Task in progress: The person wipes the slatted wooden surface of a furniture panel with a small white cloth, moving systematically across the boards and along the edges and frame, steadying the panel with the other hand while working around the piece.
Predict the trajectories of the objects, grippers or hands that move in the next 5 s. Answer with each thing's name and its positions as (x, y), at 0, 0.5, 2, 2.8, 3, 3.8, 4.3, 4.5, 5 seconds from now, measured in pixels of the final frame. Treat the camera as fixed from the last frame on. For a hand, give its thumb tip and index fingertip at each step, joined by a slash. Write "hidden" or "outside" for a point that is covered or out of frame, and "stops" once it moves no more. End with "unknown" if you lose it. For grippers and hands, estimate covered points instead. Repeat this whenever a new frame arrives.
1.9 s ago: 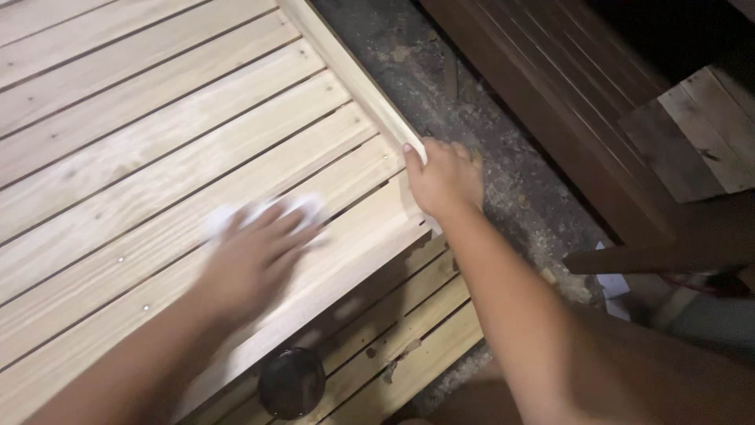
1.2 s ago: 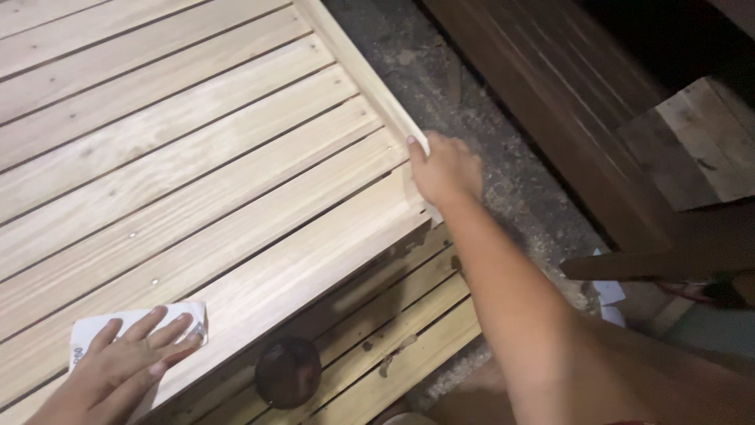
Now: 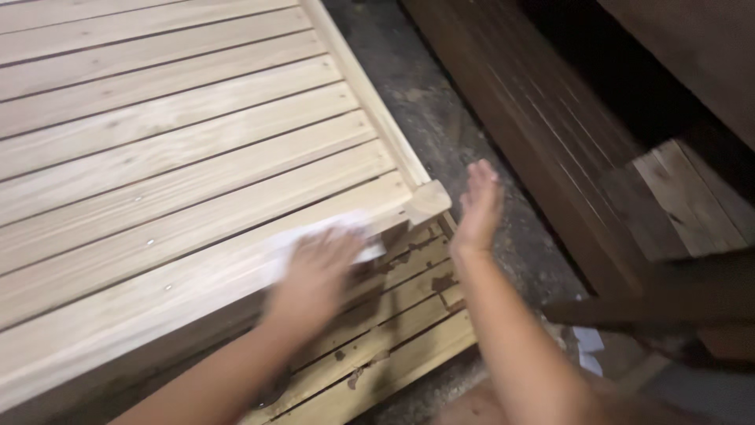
small white folded sandpaper sheet (wiping cloth): (324, 242) (347, 234) (362, 228) outside outside (208, 280) (46, 347) (151, 318) (141, 320)
left hand: (340, 268)/(359, 230) (390, 268)/(370, 214) (390, 222)/(383, 213) outside outside (222, 280)/(206, 250) (76, 337)/(31, 306) (167, 306)/(148, 263) (159, 310)/(145, 272)
right hand: (494, 177)/(482, 162) (433, 168)/(418, 152) (428, 207)/(418, 189) (234, 249)/(231, 222) (251, 236)/(246, 214) (299, 208)/(295, 187) (255, 215)/(273, 184) (248, 204)/(274, 175) (243, 206)/(273, 176)

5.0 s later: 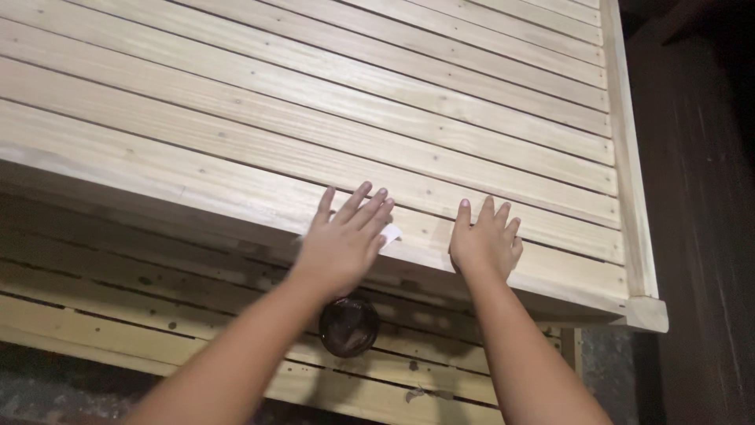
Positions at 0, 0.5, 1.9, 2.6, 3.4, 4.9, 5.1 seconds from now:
small white folded sandpaper sheet (wiping cloth): (361, 234) (374, 236) (530, 283) (572, 305) (530, 291) (114, 155) (104, 153)
left hand: (378, 236)/(385, 204) (396, 240)/(403, 206) (548, 294)/(555, 266) (593, 327)/(623, 298) (558, 333)/(572, 285) (113, 162)/(117, 139) (267, 185)/(276, 174)
right hand: (465, 205)/(492, 197) (467, 204)/(489, 196) (643, 326)/(649, 306) (627, 328)/(596, 308) (664, 293)/(663, 273) (267, 159)/(290, 139) (288, 152)/(303, 132)

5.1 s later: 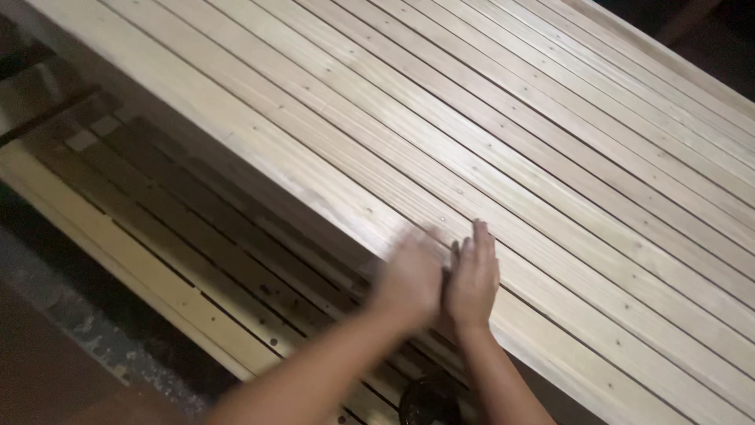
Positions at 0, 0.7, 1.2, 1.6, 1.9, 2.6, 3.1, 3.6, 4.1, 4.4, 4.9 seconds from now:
small white folded sandpaper sheet (wiping cloth): (307, 183) (289, 172) (114, 44) (115, 46) (206, 106) (114, 47) outside outside outside outside (143, 51)
left hand: (445, 267)/(449, 256) (296, 162)/(311, 146) (118, 38)/(135, 30) (120, 49)/(43, 44) (212, 111)/(148, 108) (120, 38)/(58, 46) outside outside outside outside (156, 55)/(73, 33)
right hand: (473, 242)/(479, 223) (376, 186)/(386, 160) (256, 122)/(286, 107) (254, 123)/(288, 105) (253, 121)/(281, 102) (205, 99)/(231, 86) (75, 19)/(107, 7) (16, 5)/outside outside (67, 35)/(87, 6) (221, 133)/(244, 106)

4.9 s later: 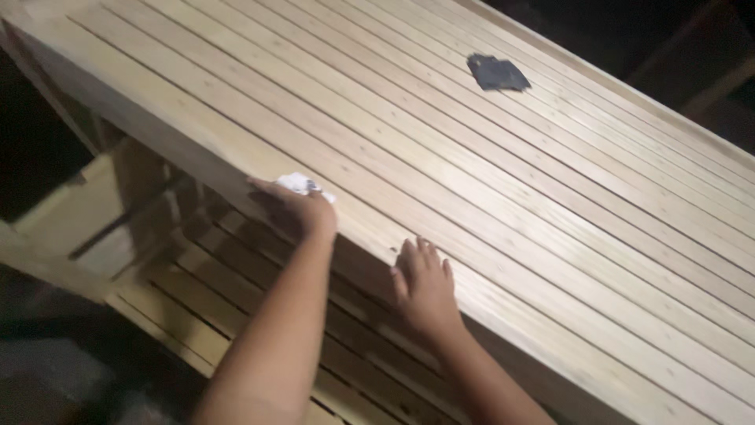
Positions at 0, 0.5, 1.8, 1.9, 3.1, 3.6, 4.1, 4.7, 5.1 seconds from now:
small white folded sandpaper sheet (wiping cloth): (303, 189) (331, 205) (119, 95) (162, 123) outside (515, 352) (481, 321) outside outside
left hand: (311, 190)/(245, 181) (333, 211)/(274, 194) (119, 87)/(113, 59) (161, 118)/(163, 88) outside (516, 359)/(543, 345) (471, 335)/(501, 314) outside outside
right hand: (394, 271)/(410, 240) (409, 263)/(423, 236) (252, 175)/(273, 147) (272, 175)/(288, 150) outside (573, 416)/(593, 412) (564, 401)/(591, 401) outside outside

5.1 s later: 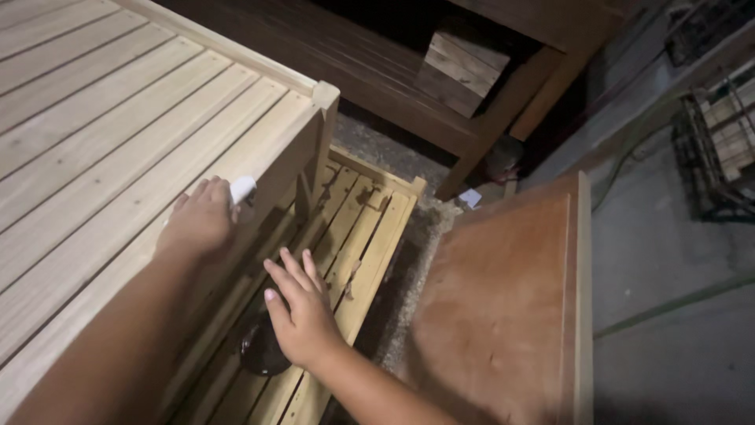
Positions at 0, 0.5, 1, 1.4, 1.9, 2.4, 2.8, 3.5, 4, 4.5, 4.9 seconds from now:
small white folded sandpaper sheet (wiping cloth): (231, 195) (29, 416) (86, 347) (238, 186) (291, 134) (160, 294) outside (129, 212) (89, 187) outside outside
left hand: (236, 207)/(224, 188) outside/(12, 399) (98, 365)/(63, 330) (240, 201)/(226, 194) (294, 148)/(280, 142) (168, 310)/(151, 307) outside (138, 199)/(108, 203) (158, 163)/(101, 141) outside outside
right hand: (270, 294)/(268, 264) (160, 327)/(169, 284) (138, 307)/(147, 263) (277, 199)/(279, 172) (328, 185)/(328, 164) (228, 225)/(229, 195) (223, 203)/(230, 180) (220, 177)/(228, 152) (228, 176)/(237, 152) (241, 167)/(249, 149) (231, 187)/(240, 155)

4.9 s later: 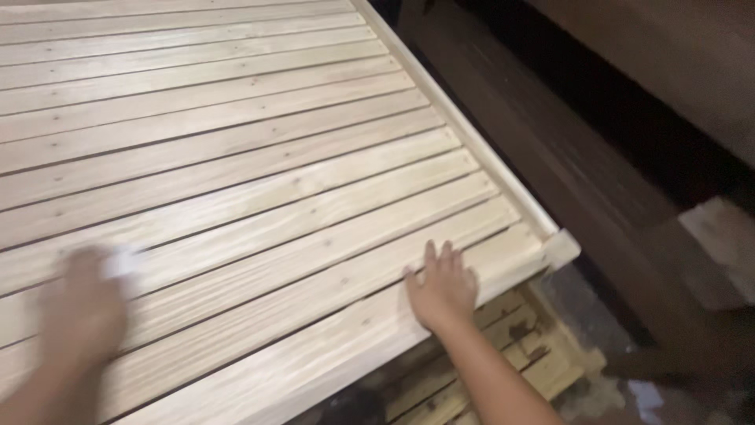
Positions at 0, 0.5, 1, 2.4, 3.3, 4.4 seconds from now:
small white folded sandpaper sheet (wiping cloth): (112, 269) (403, 185) (46, 298) (331, 174) (189, 179) (249, 202)
left hand: (122, 282)/(105, 256) (412, 189)/(408, 167) (96, 263)/(68, 249) (357, 180)/(345, 161) (159, 236)/(121, 220) (155, 236)/(114, 221)
right hand: (410, 269)/(433, 242) (422, 211)/(436, 193) (366, 199)/(382, 172) (384, 192)/(393, 171) (181, 205)/(172, 176) (244, 236)/(230, 203)

